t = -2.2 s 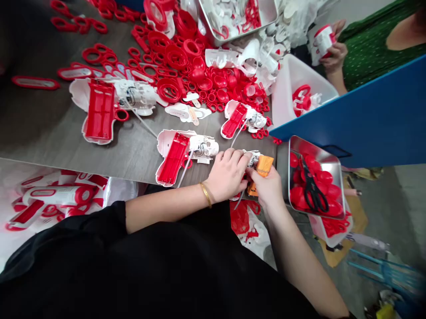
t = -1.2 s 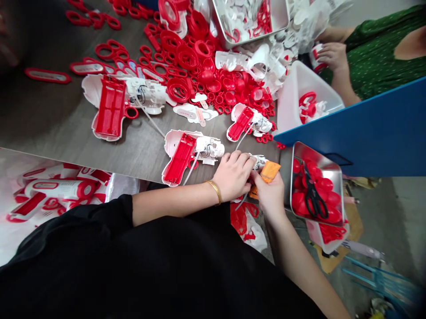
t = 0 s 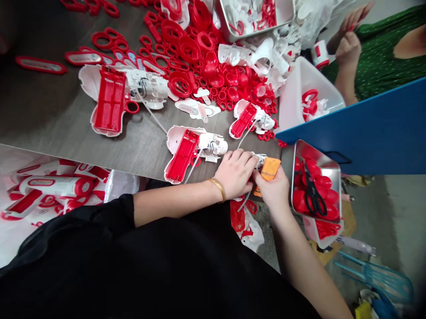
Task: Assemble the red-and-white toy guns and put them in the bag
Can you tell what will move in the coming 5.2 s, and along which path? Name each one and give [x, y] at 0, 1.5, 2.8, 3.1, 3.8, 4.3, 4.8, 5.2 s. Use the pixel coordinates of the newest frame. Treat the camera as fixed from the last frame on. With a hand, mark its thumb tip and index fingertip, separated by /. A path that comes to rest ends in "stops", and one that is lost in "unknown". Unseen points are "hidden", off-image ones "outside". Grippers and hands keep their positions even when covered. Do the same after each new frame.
orange battery tester: [268, 171] [303, 178] hidden [291, 163] [260, 159] [311, 152] [292, 147] [286, 148]
red-and-white toy gun half: [257, 164] [253, 170] [249, 171] [253, 172] [253, 174] [256, 167] [245, 167] [250, 169]
left hand: [251, 178]/[256, 159] [246, 174]/[254, 163] [250, 184]/[254, 158] [247, 183]/[253, 159] [248, 189]/[260, 157] [252, 189]/[255, 155] [241, 176]/[249, 158] [247, 184]/[253, 158]
right hand: [252, 169]/[261, 166] [296, 167]/[297, 166] unknown

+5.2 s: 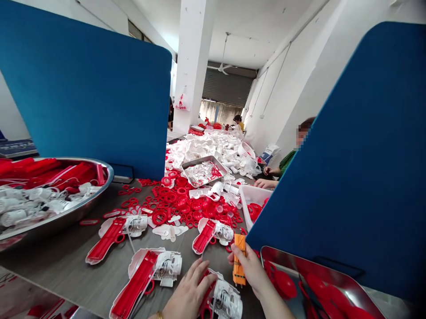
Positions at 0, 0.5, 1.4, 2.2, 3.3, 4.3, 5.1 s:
orange battery tester: [240, 259] [239, 258] [238, 258] [243, 254] [229, 250] [228, 250] [319, 282]
red-and-white toy gun half: [216, 297] [217, 288] [217, 282] [217, 293] [218, 291] [220, 291] [223, 287]
left hand: outside/[218, 278] [214, 304]/[217, 277] [212, 296]/[218, 275] [219, 316]/[216, 274] [211, 316]/[216, 262] [216, 316]/[217, 264] [216, 304]/[223, 283]

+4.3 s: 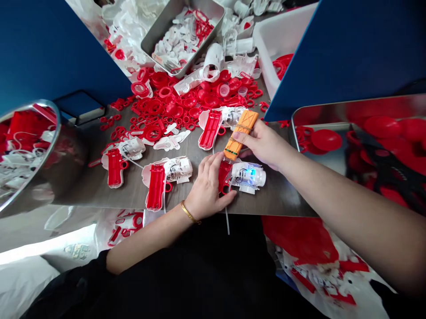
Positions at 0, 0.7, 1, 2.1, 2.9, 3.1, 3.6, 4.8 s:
orange battery tester: [241, 134] outside outside [417, 147] stops
black scissors: [393, 173] [393, 173] [393, 173] hidden [198, 288] [191, 288] [177, 293] [184, 223]
red-and-white toy gun half: [235, 175] [235, 170] [231, 167] [236, 165] [229, 171] [228, 170] [256, 157] [256, 157]
left hand: [236, 190]/[227, 153] [234, 184]/[239, 167] [235, 178]/[241, 165] [229, 182]/[231, 165] [211, 220]/[212, 234] [207, 227]/[209, 241] [207, 160]/[210, 161] [202, 164]/[203, 164]
right hand: [230, 134]/[235, 127] [424, 106]/outside outside unknown

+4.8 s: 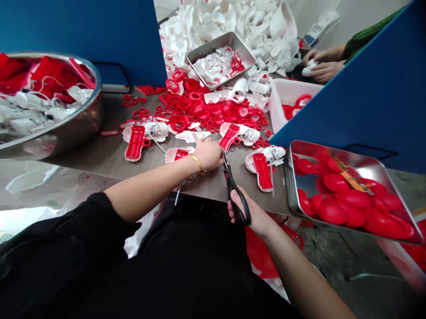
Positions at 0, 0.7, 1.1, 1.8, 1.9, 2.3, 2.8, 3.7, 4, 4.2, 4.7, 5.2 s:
black scissors: [233, 186] [239, 212] [212, 221] [199, 204] [214, 200] [213, 205] [196, 195] [295, 189] [329, 187] stops
red-and-white toy gun half: [181, 156] [181, 156] [185, 163] [201, 156] [201, 156] [201, 156] [201, 156] [201, 156] [201, 156] [201, 156] [198, 154] [196, 142]
left hand: [221, 159]/[219, 161] [179, 230]/[176, 226] [182, 201]/[185, 209] [158, 210]/[168, 206] [157, 185]/[168, 179] [152, 166]/[159, 161] [146, 172]/[146, 173] [181, 218]/[191, 202] [182, 143]/[189, 143] [192, 127]/[198, 127] [231, 107]/[232, 105] [220, 115]/[218, 118]
right hand: [230, 188]/[225, 189] [233, 220]/[226, 208] [204, 252]/[204, 226] [177, 227]/[185, 213] [184, 218]/[193, 207] [185, 220]/[193, 210] [161, 206]/[171, 201] unknown

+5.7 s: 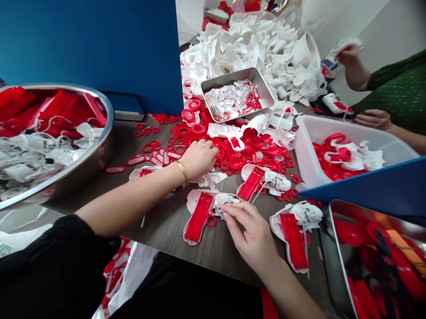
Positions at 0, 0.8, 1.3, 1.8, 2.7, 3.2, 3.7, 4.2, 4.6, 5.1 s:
red-and-white toy gun half: [208, 207] [209, 207] [199, 205] [199, 205] [199, 205] [199, 205] [199, 205] [199, 205] [199, 205] [211, 209]
small translucent plastic cap: hidden hidden [238, 168] [199, 210] [192, 221] [190, 224] [198, 229] [203, 233] [210, 232] [214, 227]
left hand: [220, 160]/[218, 158] [241, 153]/[240, 152] [238, 173]/[236, 166] [218, 213]/[212, 196] [206, 221]/[210, 204] [208, 229]/[210, 214] [216, 226]/[211, 220] [222, 222]/[222, 222] [225, 224]/[224, 226] [225, 244]/[226, 217]
right hand: [224, 213]/[214, 206] [229, 216]/[219, 209] [237, 206]/[230, 197] [219, 217]/[217, 211] [217, 218]/[215, 220] [213, 226]/[212, 223] [212, 232]/[210, 221] [219, 229]/[216, 218] [224, 230]/[227, 218] [229, 220]/[231, 224]

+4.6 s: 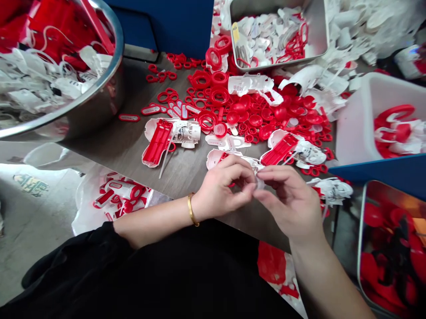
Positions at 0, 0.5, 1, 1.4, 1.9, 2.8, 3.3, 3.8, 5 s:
red-and-white toy gun half: [228, 160] [239, 168] [236, 176] [235, 180] [232, 178] [224, 172] [225, 170] [228, 175] [218, 175]
small translucent plastic cap: [259, 183] [247, 183] [244, 188] [242, 192] [239, 187] stops
left hand: [256, 184]/[254, 186] [246, 204]/[251, 180] [239, 189]/[249, 167] [238, 190]/[248, 168] [239, 194]/[243, 163] [232, 182]/[232, 163] [231, 182]/[232, 160] [232, 186]/[232, 179] [237, 173]/[243, 167]
right hand: [253, 190]/[258, 179] [253, 183]/[255, 187] [249, 194]/[249, 194] [249, 196]/[249, 200] [254, 192]/[257, 186] [250, 176]/[244, 166] [248, 174]/[242, 165] [241, 178]/[243, 172] [278, 142]/[277, 153]

